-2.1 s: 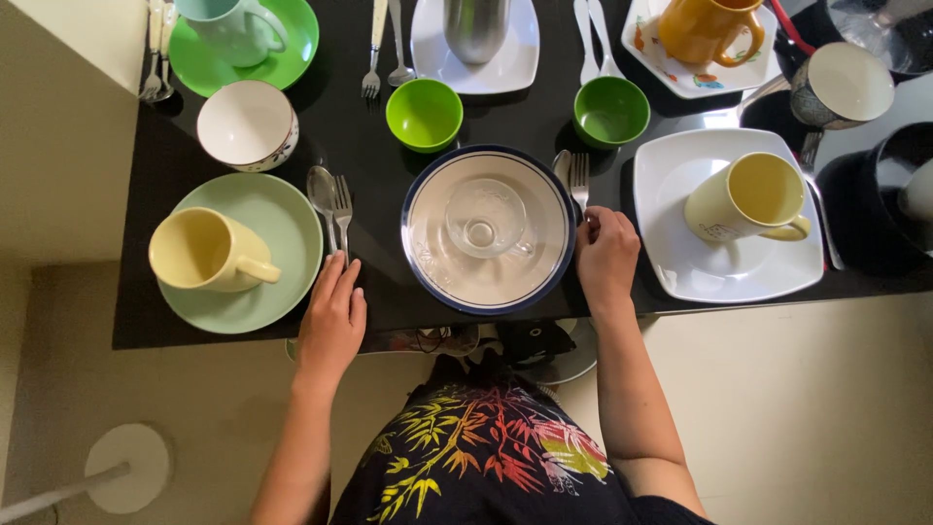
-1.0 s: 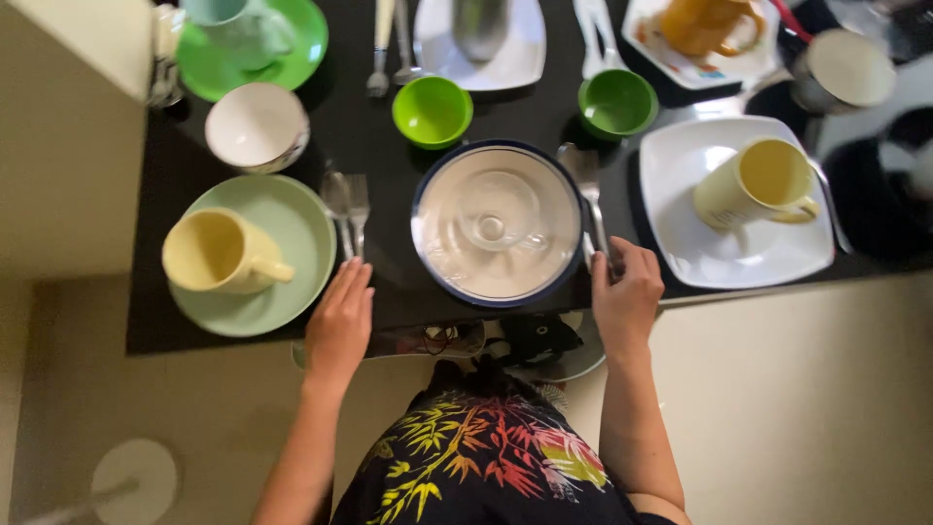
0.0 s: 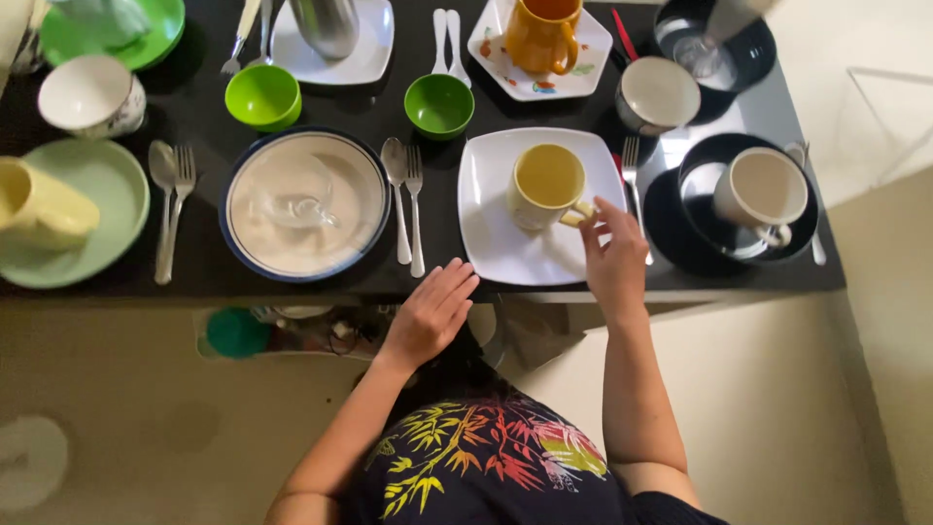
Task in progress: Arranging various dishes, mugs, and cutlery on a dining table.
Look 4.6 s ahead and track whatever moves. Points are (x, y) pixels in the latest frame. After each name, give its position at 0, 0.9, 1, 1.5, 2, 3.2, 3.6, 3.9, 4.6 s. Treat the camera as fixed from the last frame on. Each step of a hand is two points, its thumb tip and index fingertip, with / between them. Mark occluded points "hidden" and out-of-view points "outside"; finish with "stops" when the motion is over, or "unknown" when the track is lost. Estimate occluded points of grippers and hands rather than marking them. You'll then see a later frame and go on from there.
orange mug: (544, 32) (544, 32) (544, 32) (544, 32) (544, 32) (543, 20) (543, 21) (544, 19) (544, 13)
left hand: (471, 298)/(477, 274) (429, 311)/(439, 282) (408, 316)/(420, 287) (316, 341)/(326, 320) (319, 328)/(331, 310) (470, 283)/(478, 269) (479, 283)/(487, 268) (481, 282)/(489, 267) (476, 285)/(482, 271)
right hand: (581, 221)/(596, 197) (478, 243)/(477, 208) (409, 243)/(409, 203) (321, 225)/(334, 215) (337, 205)/(341, 196) (560, 55)/(573, 52) (563, 53)/(571, 51) (578, 45)/(580, 41) (589, 30)/(593, 18)

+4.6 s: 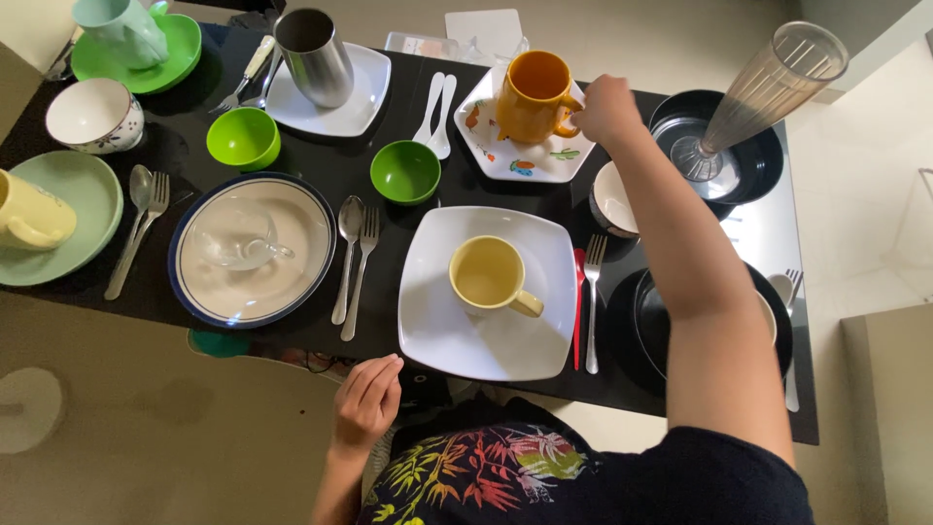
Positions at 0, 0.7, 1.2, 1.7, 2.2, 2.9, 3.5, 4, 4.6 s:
left hand: (393, 370)/(398, 359) (360, 370)/(369, 361) (337, 376)/(339, 363) (360, 369)/(364, 356) (406, 371)/(402, 357) (399, 362)/(402, 355) (414, 375)/(410, 356) (423, 368)/(421, 351) (426, 368)/(425, 352)
right hand: (579, 121)/(587, 109) (437, 185)/(425, 178) (419, 178)/(422, 175) (516, 150)/(511, 135) (634, 234)/(631, 211) (603, 227)/(604, 218) (585, 346)/(588, 314) (571, 362)/(574, 338) (573, 363)/(575, 341)

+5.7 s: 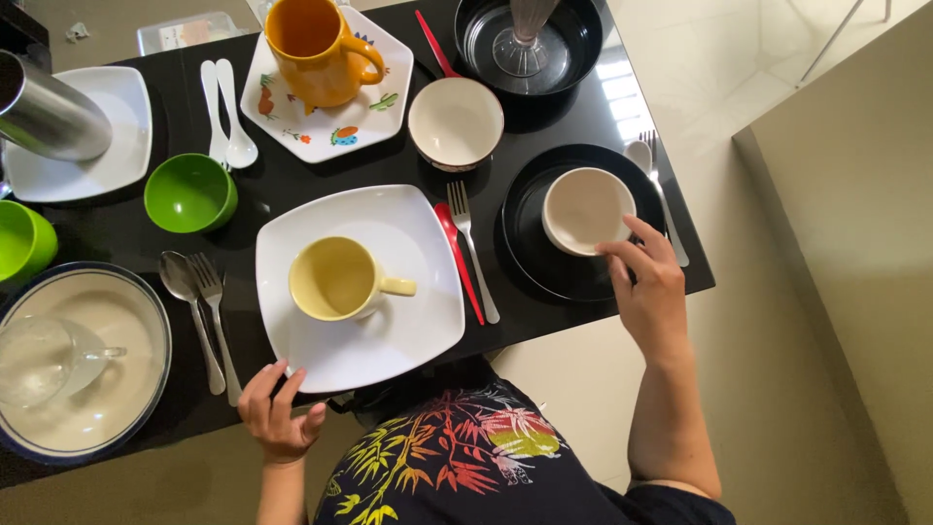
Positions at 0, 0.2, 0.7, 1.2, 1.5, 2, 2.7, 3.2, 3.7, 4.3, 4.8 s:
red plastic utensil: (434, 44) (434, 44) (434, 44) (434, 44) (434, 44) (434, 44) (434, 44) (427, 40) (423, 21) (429, 14) (405, 7)
left hand: (325, 405)/(303, 372) (326, 397)/(299, 369) (325, 396)/(281, 380) (329, 396)/(280, 379) (329, 394)/(280, 379) (333, 395)/(281, 378) (314, 417)/(291, 397) (300, 412)/(275, 389) (330, 412)/(296, 392) (317, 404)/(290, 385) (313, 404)/(284, 385)
right hand: (611, 260)/(601, 248) (629, 245)/(614, 237) (710, 209)/(693, 193) (668, 235)/(668, 213) (668, 235)/(670, 215) (670, 248)/(671, 223) (597, 160)/(589, 117) (429, 61)/(431, 44) (444, 54)/(446, 51) (443, 37)/(447, 37) (417, 16)/(421, 14)

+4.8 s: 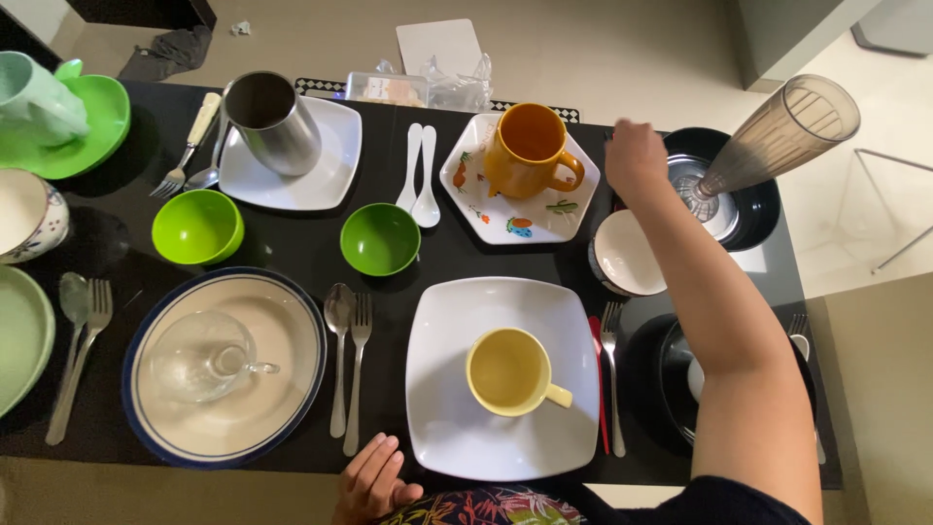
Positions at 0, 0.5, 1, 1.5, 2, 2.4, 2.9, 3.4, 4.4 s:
red plastic utensil: (609, 139) (607, 160) (607, 160) (607, 160) hidden hidden hidden hidden hidden
left hand: (422, 488)/(397, 456) (415, 502)/(396, 466) (414, 509)/(396, 468) outside/(328, 517) outside outside outside outside outside
right hand: (616, 149)/(618, 147) (526, 180)/(522, 166) (535, 186)/(529, 173) (451, 205)/(440, 178) (197, 502)/(156, 475) outside outside outside (94, 160)/(136, 141)

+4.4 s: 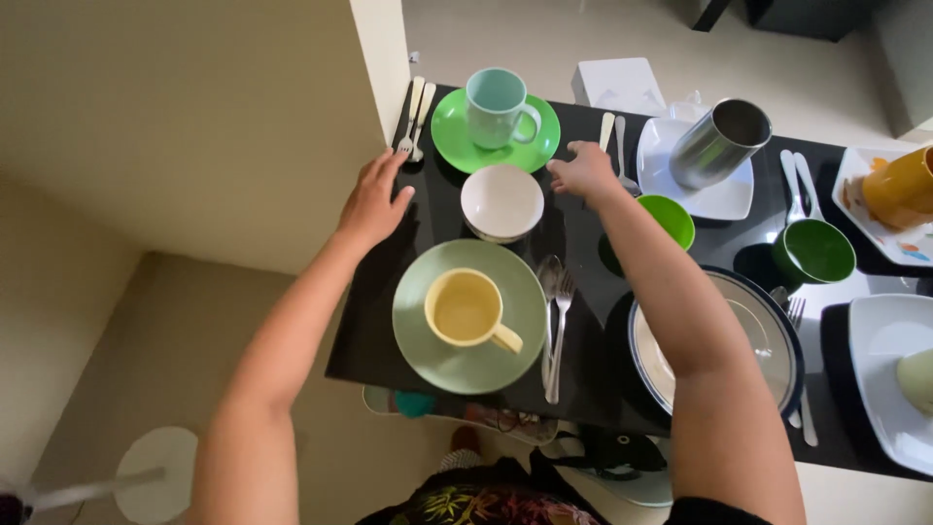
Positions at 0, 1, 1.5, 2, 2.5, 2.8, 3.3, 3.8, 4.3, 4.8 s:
lime green bowl: (669, 222) (669, 222) (669, 222) (669, 222) (669, 222) (669, 222) (669, 222) (669, 222) (656, 222) (633, 228)
cream-handled fork: (605, 134) (605, 134) (599, 151) (596, 138) (597, 152) stops
small steel spoon: (621, 155) (621, 155) (616, 132) (612, 131) (607, 158) stops
left hand: (408, 191)/(403, 155) (430, 170)/(427, 156) (430, 169)/(427, 153) (432, 170)/(427, 155) (430, 167)/(427, 153) (433, 169)/(434, 150) (469, 207)/(462, 191) (448, 208)/(449, 190) stops
right hand: (554, 163)/(572, 149) (566, 143)/(578, 132) (598, 162)/(611, 154) (602, 151)/(605, 154) (604, 151)/(614, 141) (606, 184)/(616, 176) (581, 271)/(584, 249) (610, 288)/(618, 265) (637, 251)/(638, 255) (614, 258)/(620, 258)

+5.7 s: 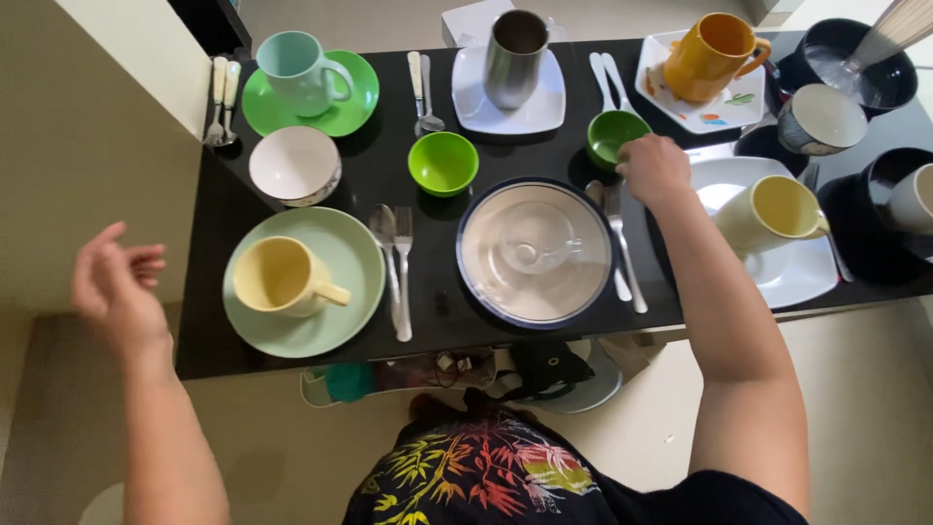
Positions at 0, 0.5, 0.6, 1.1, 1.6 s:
dark green bowl: (617, 137) (629, 144) (635, 146) (658, 149) (654, 150)
left hand: (108, 247)/(124, 230) (174, 441)/(168, 395) (220, 451)/(212, 404) (414, 374)/(396, 341) (497, 305)/(466, 264)
right hand: (629, 170)/(626, 161) (639, 176)/(637, 173) (643, 176)/(642, 174) (648, 190)/(650, 175) (600, 260)/(612, 236)

